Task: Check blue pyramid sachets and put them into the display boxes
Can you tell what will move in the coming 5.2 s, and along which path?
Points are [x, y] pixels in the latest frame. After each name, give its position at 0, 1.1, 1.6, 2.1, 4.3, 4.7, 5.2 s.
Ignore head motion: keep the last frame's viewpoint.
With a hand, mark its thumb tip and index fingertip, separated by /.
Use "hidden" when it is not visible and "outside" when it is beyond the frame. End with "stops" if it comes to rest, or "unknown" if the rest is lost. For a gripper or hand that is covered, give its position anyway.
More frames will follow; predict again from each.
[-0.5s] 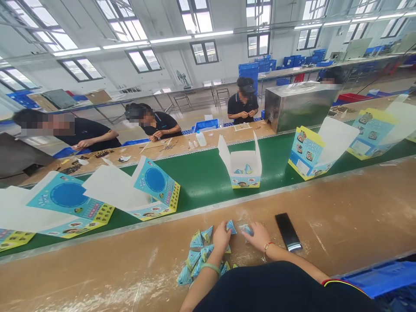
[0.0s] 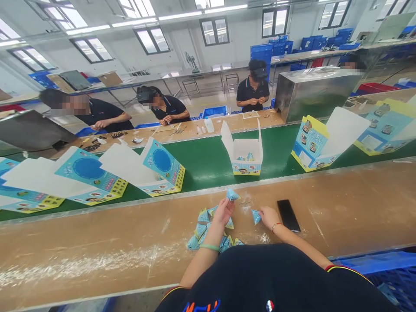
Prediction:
blue pyramid sachet: [232, 195] [245, 211] [242, 203] [249, 200] [254, 183] [253, 198] [272, 186]
blue pyramid sachet: [257, 217] hidden hidden [280, 199] [306, 185] [316, 190] [312, 185]
left hand: [229, 197]/[228, 202] [243, 208]/[242, 216] [240, 205]/[239, 211] [249, 203]/[246, 205] [250, 185]/[247, 188] [257, 186]/[252, 192] [264, 187]/[260, 192]

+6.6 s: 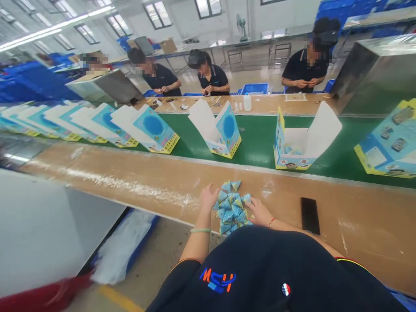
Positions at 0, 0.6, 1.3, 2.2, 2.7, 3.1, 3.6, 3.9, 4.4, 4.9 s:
blue pyramid sachet: hidden hidden [256, 204] [256, 203] [269, 195] [280, 190] [296, 192] [302, 194] [316, 194] [326, 194]
blue pyramid sachet: hidden hidden [294, 208] [349, 203] outside outside outside outside outside outside
pile of blue pyramid sachets: [231, 208] [250, 200] [264, 192] stops
left hand: [218, 188]/[213, 183] [258, 214]/[245, 196] [260, 205]/[257, 205] [260, 198]/[249, 187] [275, 202]/[259, 185] [286, 198]/[269, 181] [304, 201]/[283, 184] [312, 203]/[287, 186] [329, 204]/[299, 186] [341, 205]/[309, 190]
right hand: [249, 219]/[245, 204] [270, 207]/[265, 201] [297, 208]/[295, 204] [357, 201]/[352, 188] outside unknown

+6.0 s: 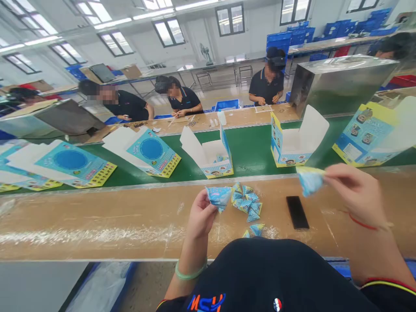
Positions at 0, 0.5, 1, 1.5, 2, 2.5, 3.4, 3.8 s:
blue pyramid sachet: [219, 197] [224, 190] [223, 189] [252, 198] [264, 197] [253, 188] [264, 175] [267, 171]
blue pyramid sachet: [310, 180] [319, 188] [306, 183] [280, 182] [287, 185] [335, 177] [321, 180] [294, 178]
left hand: [216, 204]/[212, 193] [222, 197]/[218, 189] [223, 195]/[215, 183] [249, 201]/[252, 182] [260, 203]/[261, 191] [254, 194]/[251, 190] unknown
right hand: [324, 177]/[326, 179] [341, 182]/[339, 184] [340, 194]/[339, 195] [292, 185]/[293, 189] [301, 190]/[301, 198] [371, 186]/[364, 191] [333, 182]/[331, 189] [298, 174]/[301, 182]

